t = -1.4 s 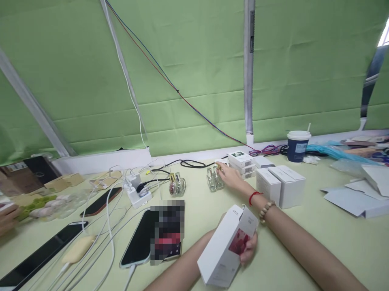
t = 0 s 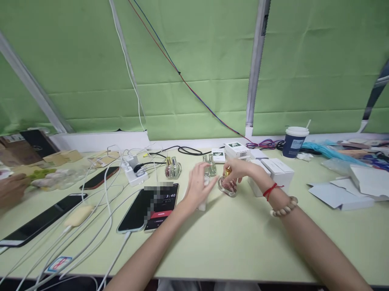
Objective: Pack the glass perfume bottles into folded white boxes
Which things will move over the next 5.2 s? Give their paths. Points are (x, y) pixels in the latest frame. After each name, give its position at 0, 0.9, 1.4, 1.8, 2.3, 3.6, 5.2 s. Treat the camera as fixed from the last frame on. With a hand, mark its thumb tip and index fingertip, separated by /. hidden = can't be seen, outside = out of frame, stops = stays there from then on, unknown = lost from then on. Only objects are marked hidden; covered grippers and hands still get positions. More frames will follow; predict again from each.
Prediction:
gold perfume cap: (228, 171) (226, 178) (225, 177) (227, 173) (233, 178) hidden (239, 193)
left hand: (216, 178)/(210, 166) (229, 190)/(228, 190) (229, 191)/(230, 181) (230, 190)/(231, 189) (230, 185)/(227, 177) (226, 187)/(220, 166) (218, 212)/(216, 202)
right hand: (224, 185)/(226, 179) (225, 182)/(220, 173) (226, 181)/(220, 171) (228, 176)/(224, 168) (232, 181)/(229, 175) (222, 196)/(221, 166) unknown

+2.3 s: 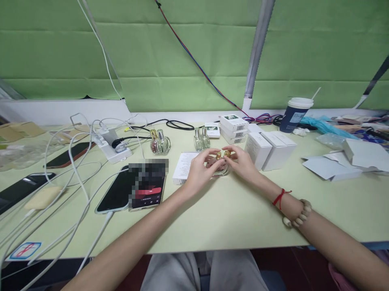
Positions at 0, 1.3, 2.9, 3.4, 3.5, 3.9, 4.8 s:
round glass perfume bottle: (219, 166) (218, 166) hidden hidden hidden hidden (231, 204)
gold perfume cap: (227, 154) hidden (234, 169) stops
left hand: (224, 161)/(220, 153) (220, 163)/(214, 140) (210, 189)/(208, 178) (206, 189)/(205, 180) (206, 189)/(205, 180) (211, 191)/(210, 184) (248, 225)/(234, 186)
right hand: (225, 157)/(222, 150) (216, 172)/(215, 140) unknown

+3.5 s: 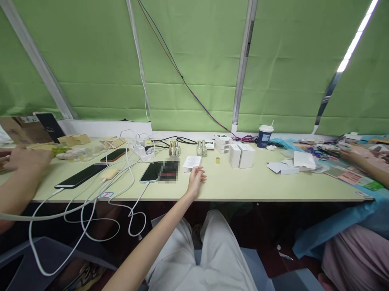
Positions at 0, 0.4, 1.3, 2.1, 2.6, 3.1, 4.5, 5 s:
left hand: (202, 172)/(202, 168) (204, 172)/(204, 170) (223, 188)/(217, 170) (222, 187)/(216, 169) (221, 187)/(217, 171) (213, 182)/(210, 166) (208, 172)/(211, 169) (208, 173)/(211, 168)

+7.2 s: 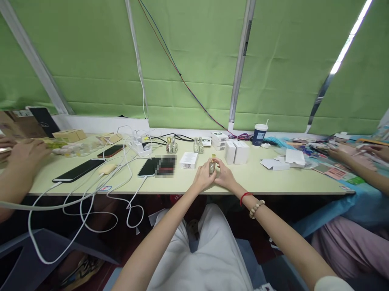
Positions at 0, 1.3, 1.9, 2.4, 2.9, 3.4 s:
left hand: (215, 170)/(213, 160) (213, 166)/(215, 165) (213, 167)/(216, 165) (211, 165)/(215, 165) (203, 161)/(205, 163) (209, 165)/(212, 165)
right hand: (211, 177)/(212, 160) (218, 165)/(216, 157) (216, 161)/(220, 157) (215, 163)/(215, 158) (209, 171)/(210, 158) (211, 173)/(215, 155)

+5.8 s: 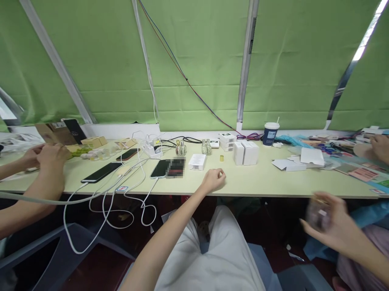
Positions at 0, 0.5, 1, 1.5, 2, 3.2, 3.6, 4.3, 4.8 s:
white perfume box with red picture: (198, 162) (198, 162) (198, 162) (198, 162) (198, 162) (201, 162) (208, 167) (210, 162) (215, 160)
round glass perfume bottle: (318, 213) (219, 169) (215, 168) (218, 172) (219, 169) (218, 165) (223, 165) (227, 164) (227, 163)
left hand: (223, 175)/(224, 177) (225, 173)/(222, 162) (225, 172)/(217, 166) (221, 168)/(219, 169) (223, 172)/(224, 164) (211, 165)/(210, 163) (214, 165)/(205, 161) (210, 164)/(201, 153) (213, 166)/(213, 155)
right hand: (285, 210)/(293, 186) (214, 181)/(219, 159) (222, 166)/(225, 154) (221, 160)/(222, 157) (223, 160)/(222, 157) (216, 169)/(220, 159) (221, 166)/(226, 158) (224, 167)/(229, 157) (227, 163)/(226, 154)

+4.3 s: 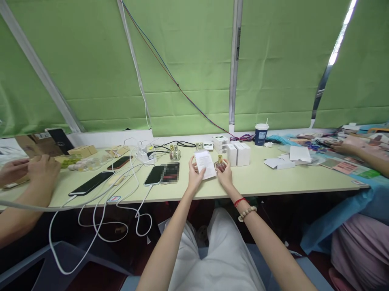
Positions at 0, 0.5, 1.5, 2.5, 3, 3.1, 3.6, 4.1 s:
round glass perfume bottle: (221, 166) (221, 165) (224, 167) (210, 160) (203, 159) (203, 160) (207, 162) hidden
gold perfume cap: (220, 158) (221, 159) (224, 162) (213, 151) (207, 152) (207, 153) (209, 158) hidden
left hand: (205, 167)/(195, 157) (208, 169)/(207, 158) (202, 165)/(205, 163) (207, 167)/(205, 161) (205, 168)/(198, 161) (205, 168)/(199, 160) stops
right hand: (218, 169)/(223, 159) (221, 165)/(220, 156) (221, 165)/(224, 159) (210, 150)/(210, 147) (203, 150)/(203, 149) (204, 151)/(202, 150) (206, 156)/(205, 156) (210, 160)/(206, 154)

